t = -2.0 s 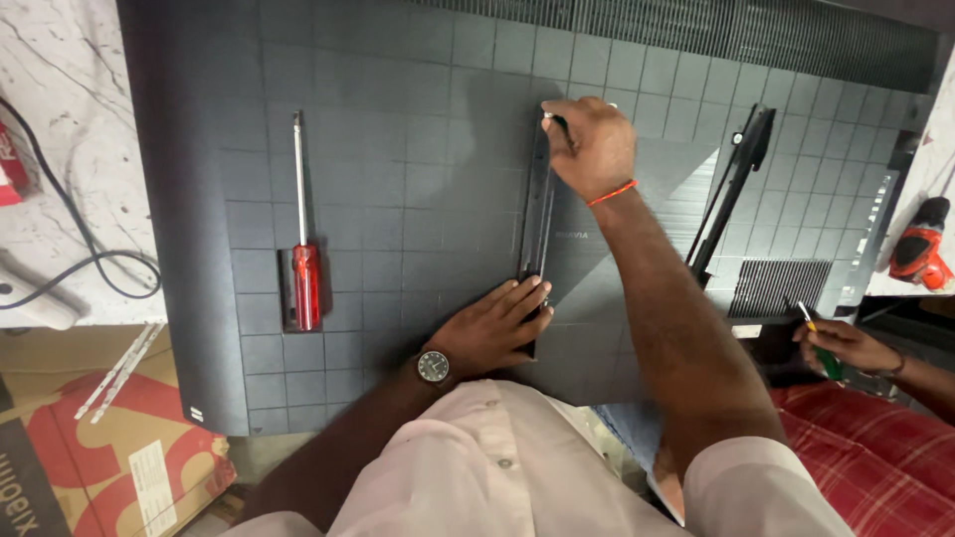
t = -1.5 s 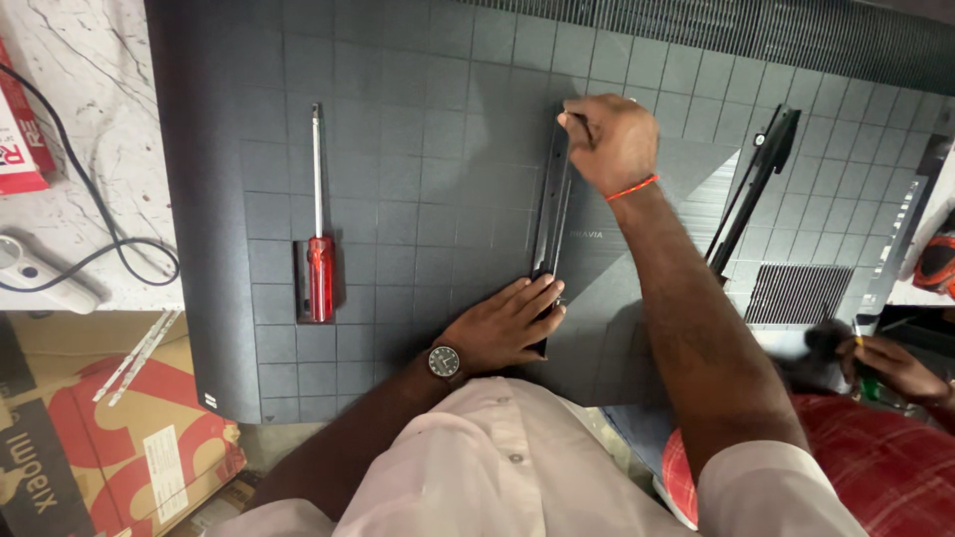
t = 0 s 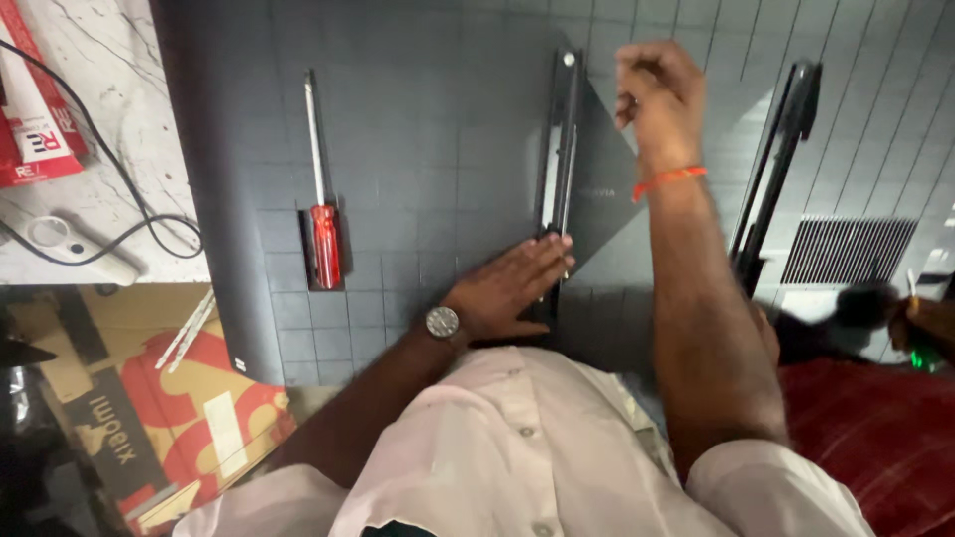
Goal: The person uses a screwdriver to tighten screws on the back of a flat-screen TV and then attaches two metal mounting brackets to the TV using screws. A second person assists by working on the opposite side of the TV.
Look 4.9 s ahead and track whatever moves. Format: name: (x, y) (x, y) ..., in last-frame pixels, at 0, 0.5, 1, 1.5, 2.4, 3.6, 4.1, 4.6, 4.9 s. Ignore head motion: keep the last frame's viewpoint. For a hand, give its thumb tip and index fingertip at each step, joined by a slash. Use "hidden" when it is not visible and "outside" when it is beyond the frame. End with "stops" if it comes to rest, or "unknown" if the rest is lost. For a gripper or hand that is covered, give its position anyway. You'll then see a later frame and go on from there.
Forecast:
silver screw: hidden (610, 301) (549, 331) (548, 323) (540, 318) (545, 315) (563, 309) (580, 303) (580, 303)
left hand: (546, 330)/(568, 260) (536, 329)/(551, 269) (533, 334)/(555, 274) (531, 334)/(552, 273) (533, 332)/(551, 272) (533, 332)/(554, 273) (536, 328)/(557, 269) (562, 319)/(581, 254) (568, 299)/(576, 241)
right hand: (617, 79)/(619, 70) (602, 294)/(590, 301) (554, 334)/(552, 325) (550, 324)/(552, 318) (546, 316)/(549, 311) (538, 320)/(550, 311) (547, 306)/(556, 307) (753, 235)/(750, 241) (855, 163)/(865, 153)

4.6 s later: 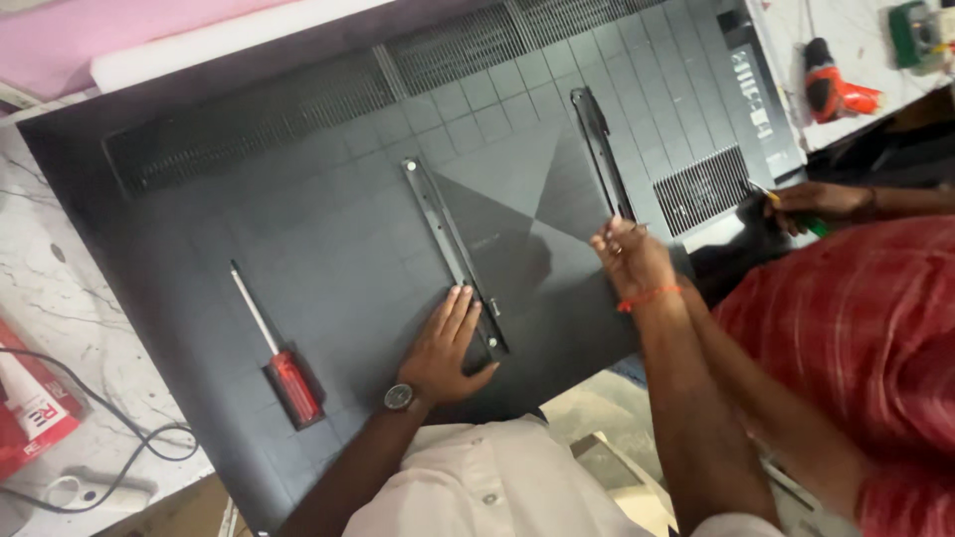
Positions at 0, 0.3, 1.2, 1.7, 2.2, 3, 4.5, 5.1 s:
silver screw: hidden (635, 138) (619, 105) (588, 109) (588, 118) stops
right hand: (610, 223)/(610, 229) (639, 140)/(641, 131) (615, 107)/(612, 106) (587, 116)/(589, 107) (587, 125)/(587, 115) (584, 129)/(588, 123) stops

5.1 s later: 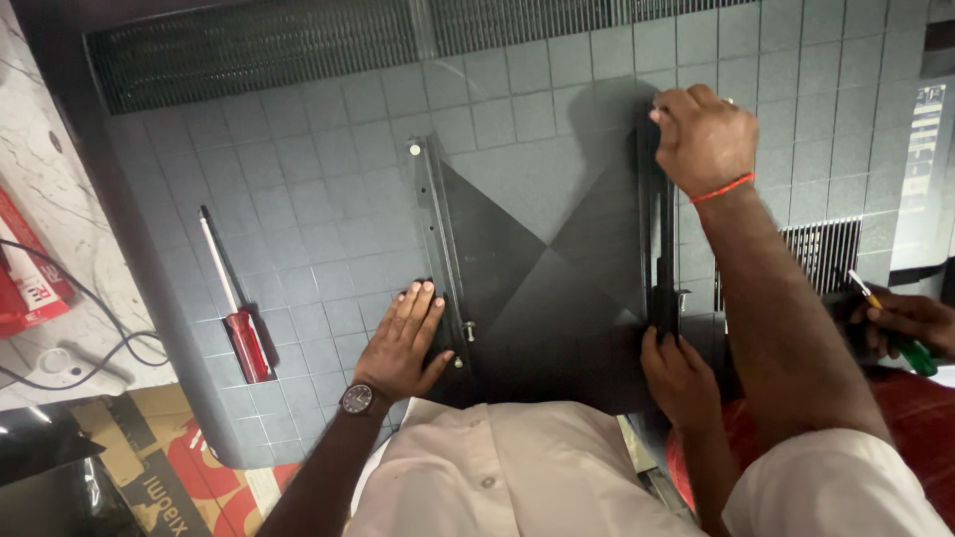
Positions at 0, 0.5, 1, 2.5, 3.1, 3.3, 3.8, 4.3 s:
left hand: (450, 352)/(436, 297) (446, 349)/(431, 293) (439, 344)/(426, 289) (660, 279)/(686, 260) stops
right hand: (652, 111)/(665, 108) (643, 93)/(663, 96) (712, 211)/(704, 193) (671, 314)/(679, 309) (673, 314)/(673, 302) (670, 317)/(670, 300) (672, 312)/(671, 298) (665, 307)/(674, 298)

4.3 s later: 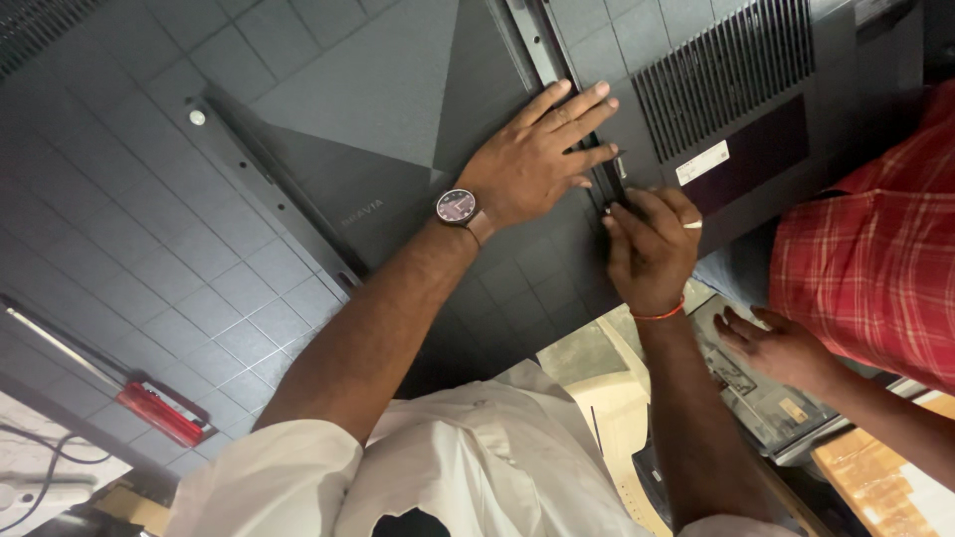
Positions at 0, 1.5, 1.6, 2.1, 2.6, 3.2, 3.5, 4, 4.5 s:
silver screw: (609, 212) (602, 214) (600, 215) (597, 216) (598, 214) (595, 214) (594, 220) (595, 222) (535, 321)
left hand: (591, 187)/(612, 157) (589, 191)/(613, 160) (588, 193)/(612, 161) (587, 193)/(614, 161) (587, 188)/(613, 159) (589, 186)/(616, 159) (590, 185)/(617, 158) (588, 186)/(616, 157) (578, 192)/(612, 127)

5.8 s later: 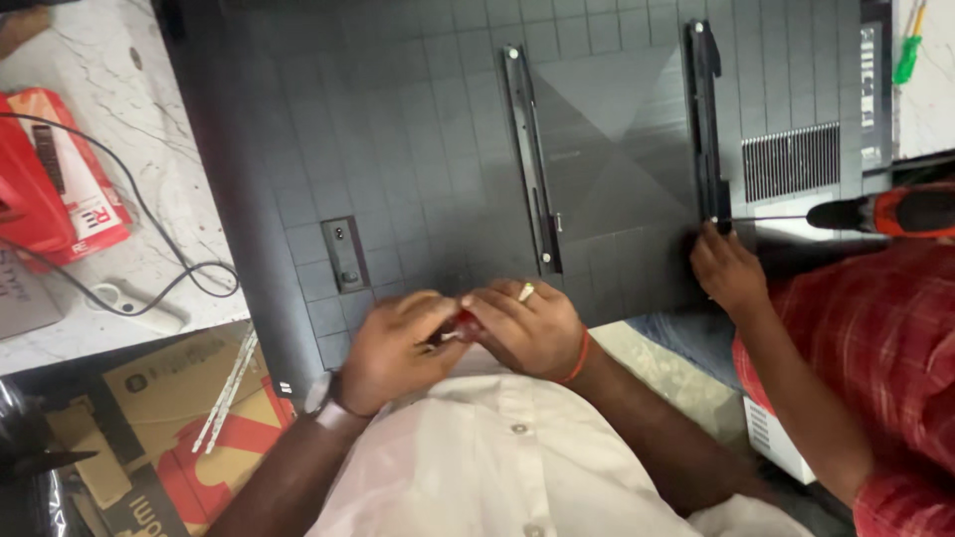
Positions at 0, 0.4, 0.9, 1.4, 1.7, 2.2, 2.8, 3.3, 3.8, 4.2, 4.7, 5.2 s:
red-handled screwdriver: (460, 327) (616, 316) (600, 311) (593, 307) (590, 304) (580, 289) (603, 267) (614, 261) (619, 272) (614, 266) (611, 266) (611, 278)
left hand: (477, 334)/(467, 306) (541, 317)/(526, 257) (552, 283)/(533, 236) (547, 279)/(534, 241) (548, 280)/(534, 242) (546, 277)/(534, 238) (519, 290)/(518, 237) (442, 321)/(437, 279) (356, 363)/(340, 324) (299, 456)/(250, 445) (294, 460)/(257, 451) (298, 479)/(261, 470)
right hand: (468, 324)/(464, 296) (624, 338)/(664, 325) (614, 338)/(642, 325) (607, 334)/(632, 317) (605, 329)/(627, 311) (578, 310)/(599, 275) (598, 280)/(624, 236) (616, 274)/(639, 228) (602, 285)/(635, 230) (613, 281)/(631, 233) (603, 278)/(622, 223) (610, 293)/(621, 241)

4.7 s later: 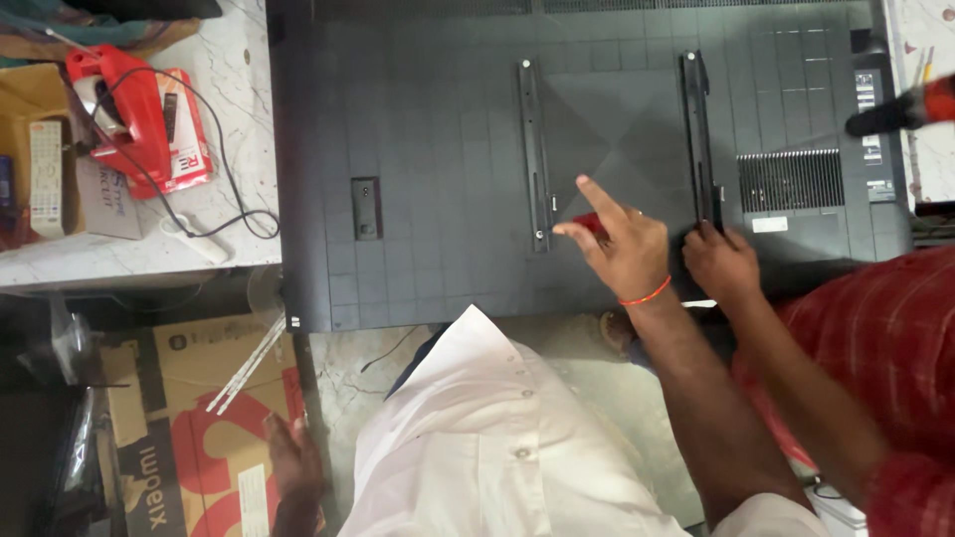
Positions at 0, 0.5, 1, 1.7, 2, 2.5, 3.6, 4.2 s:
red-handled screwdriver: (579, 225) (577, 233) (587, 226) (582, 240) (573, 266) (610, 262) (585, 200) (588, 31)
left hand: (300, 420)/(271, 410) (300, 442)/(271, 433) (298, 450)/(267, 441) (292, 430)/(266, 418) (280, 432)/(265, 417) (250, 329)/(288, 338) (423, 255)/(396, 217) (552, 120)/(537, 89)
right hand: (567, 227)/(578, 175) (571, 237)/(574, 185) (575, 232)/(591, 180) (572, 247)/(573, 216) (566, 274)/(566, 288) (665, 255)/(645, 290) (665, 193)/(627, 218) outside/(633, 41)

